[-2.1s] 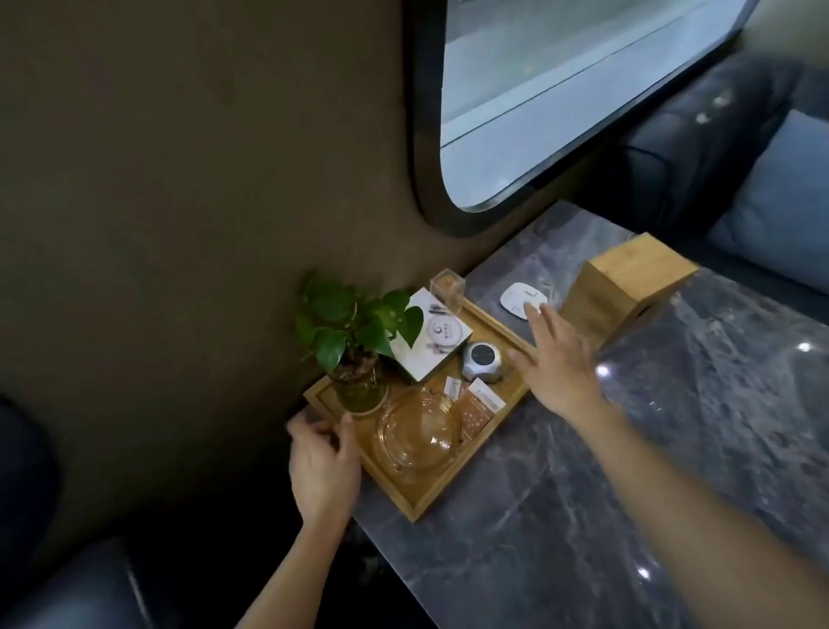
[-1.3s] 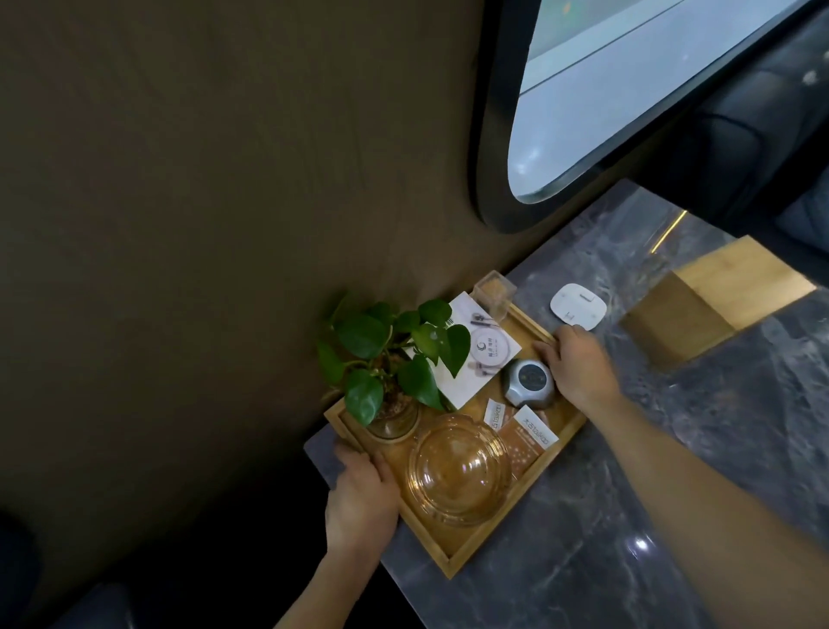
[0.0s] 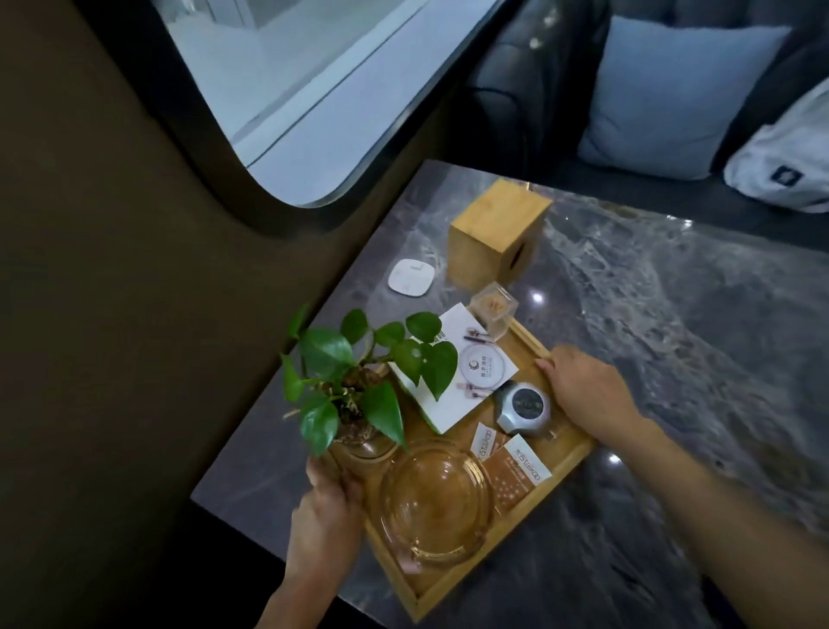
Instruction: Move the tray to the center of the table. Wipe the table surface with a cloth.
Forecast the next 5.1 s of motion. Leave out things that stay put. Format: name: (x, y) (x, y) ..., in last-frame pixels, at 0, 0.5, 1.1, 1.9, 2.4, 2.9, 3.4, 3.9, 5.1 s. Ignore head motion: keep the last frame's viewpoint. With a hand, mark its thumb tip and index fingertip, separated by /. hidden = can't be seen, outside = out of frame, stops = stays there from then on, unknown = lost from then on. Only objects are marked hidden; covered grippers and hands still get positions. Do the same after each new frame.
wooden tray with plant and small items: (456, 447) (563, 436) (590, 417) (600, 417) stops
purple cloth: hidden (749, 618) (749, 618) (749, 618) outside (724, 624) (675, 576) (501, 482) (439, 401)
left hand: (344, 477)/(324, 465) (466, 423)/(445, 405) (498, 398)/(481, 388) (666, 468)/(643, 449) (785, 603)/(775, 577) (758, 577)/(753, 585) (717, 551)/(712, 553) (431, 462)/(434, 470) (312, 455)/(268, 458)
right hand: (539, 356)/(556, 362) (671, 374)/(674, 386) (705, 399)/(724, 413) (798, 478)/(823, 479) (818, 627)/(828, 579) outside/(769, 561) (701, 618)/(706, 541) (508, 516)/(509, 450) (405, 410)/(431, 370)

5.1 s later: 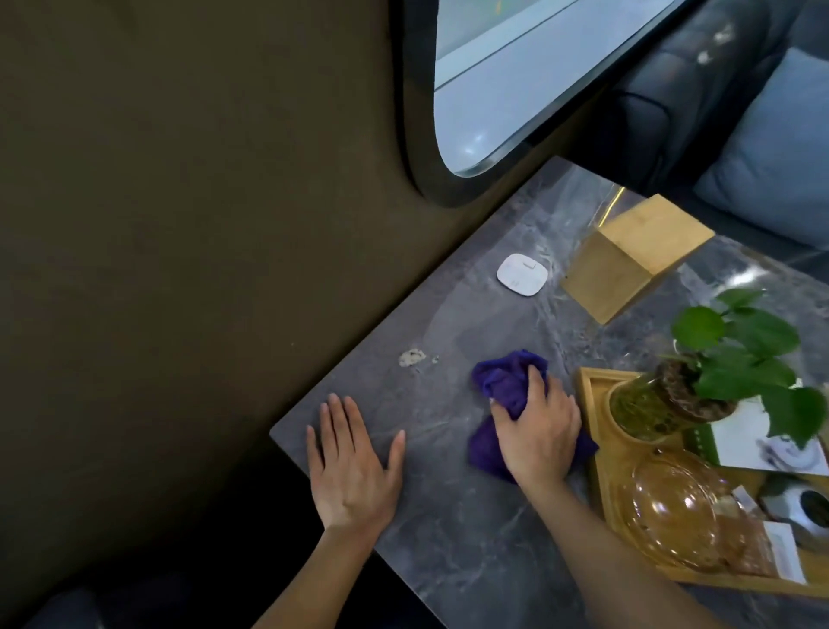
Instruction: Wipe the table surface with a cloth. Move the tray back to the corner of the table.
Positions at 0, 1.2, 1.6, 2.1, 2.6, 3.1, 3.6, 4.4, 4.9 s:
purple cloth: (516, 409) (352, 504) (438, 414) (486, 376) (341, 549) outside (610, 588) outside outside
left hand: (398, 428)/(344, 416) (305, 381)/(304, 365) (352, 409)/(348, 377) (340, 404)/(348, 372) (355, 417)/(350, 375) (369, 417)/(349, 376) (545, 486)/(505, 424) (557, 487)/(523, 431) (620, 452)/(580, 429)
right hand: (492, 409)/(529, 376) (311, 518)/(292, 492) (424, 411)/(410, 375) (465, 376)/(481, 338) (339, 590)/(321, 564) outside/(331, 603) (628, 616)/(612, 548) outside outside

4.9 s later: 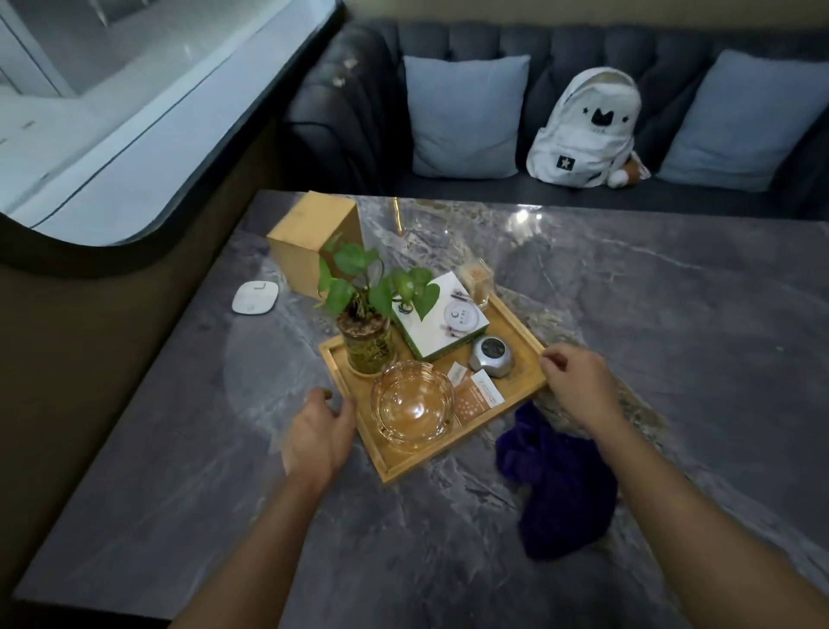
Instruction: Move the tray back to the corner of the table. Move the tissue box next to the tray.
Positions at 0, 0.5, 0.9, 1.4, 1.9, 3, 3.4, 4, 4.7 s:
wooden tray with plant and small items: (435, 374) (430, 376) (427, 386) (331, 423) (227, 476) (208, 478) (185, 465) (182, 466) (191, 433)
left hand: (349, 391)/(329, 393) (364, 390)/(347, 400) (345, 399)/(334, 403) (232, 478)/(233, 490) (119, 583)/(107, 603) (226, 583)/(59, 604) (209, 555)/(58, 581) (209, 555)/(55, 577) (259, 350)/(202, 319)
right hand: (544, 358)/(539, 356) (520, 334)/(530, 342) (518, 333)/(529, 342) (417, 340)/(425, 348) (303, 371)/(313, 373) (302, 371)/(314, 383) (271, 358)/(277, 369) (261, 354)/(274, 365) (326, 286)/(333, 297)

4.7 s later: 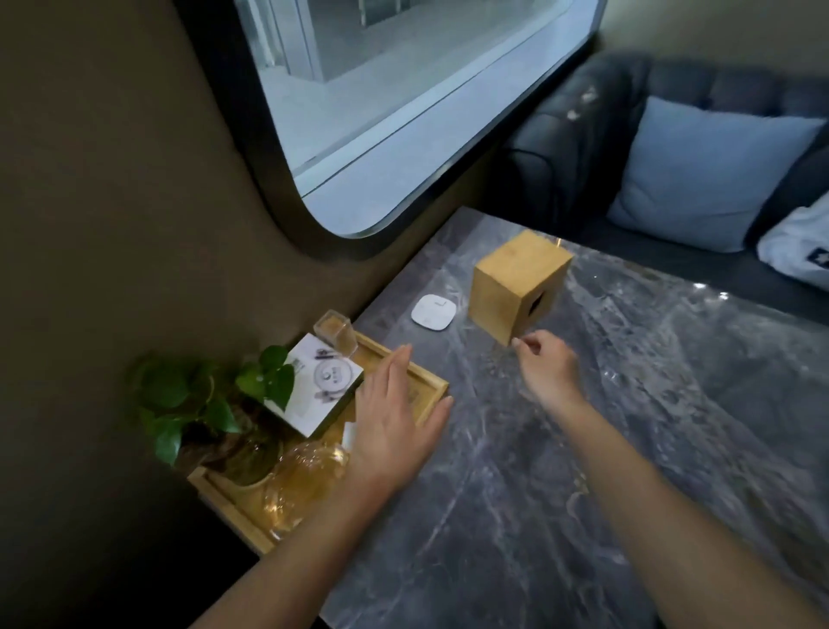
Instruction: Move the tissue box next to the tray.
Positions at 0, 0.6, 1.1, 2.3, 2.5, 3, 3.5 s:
wooden tissue box: (519, 285) (525, 273) (510, 279) (479, 331) (466, 321) (407, 310) (390, 302)
left hand: (455, 391)/(411, 339) (537, 293)/(492, 242) (528, 281)/(478, 245) (462, 311)/(439, 305) (447, 301)/(426, 293) (431, 303)/(375, 277) (413, 309)/(371, 281)
right hand: (516, 336)/(517, 347) (569, 251)/(586, 254) (552, 251)/(548, 252) (507, 319)/(512, 313) (491, 312)/(498, 305) (427, 301)/(436, 295) (417, 295)/(420, 283)

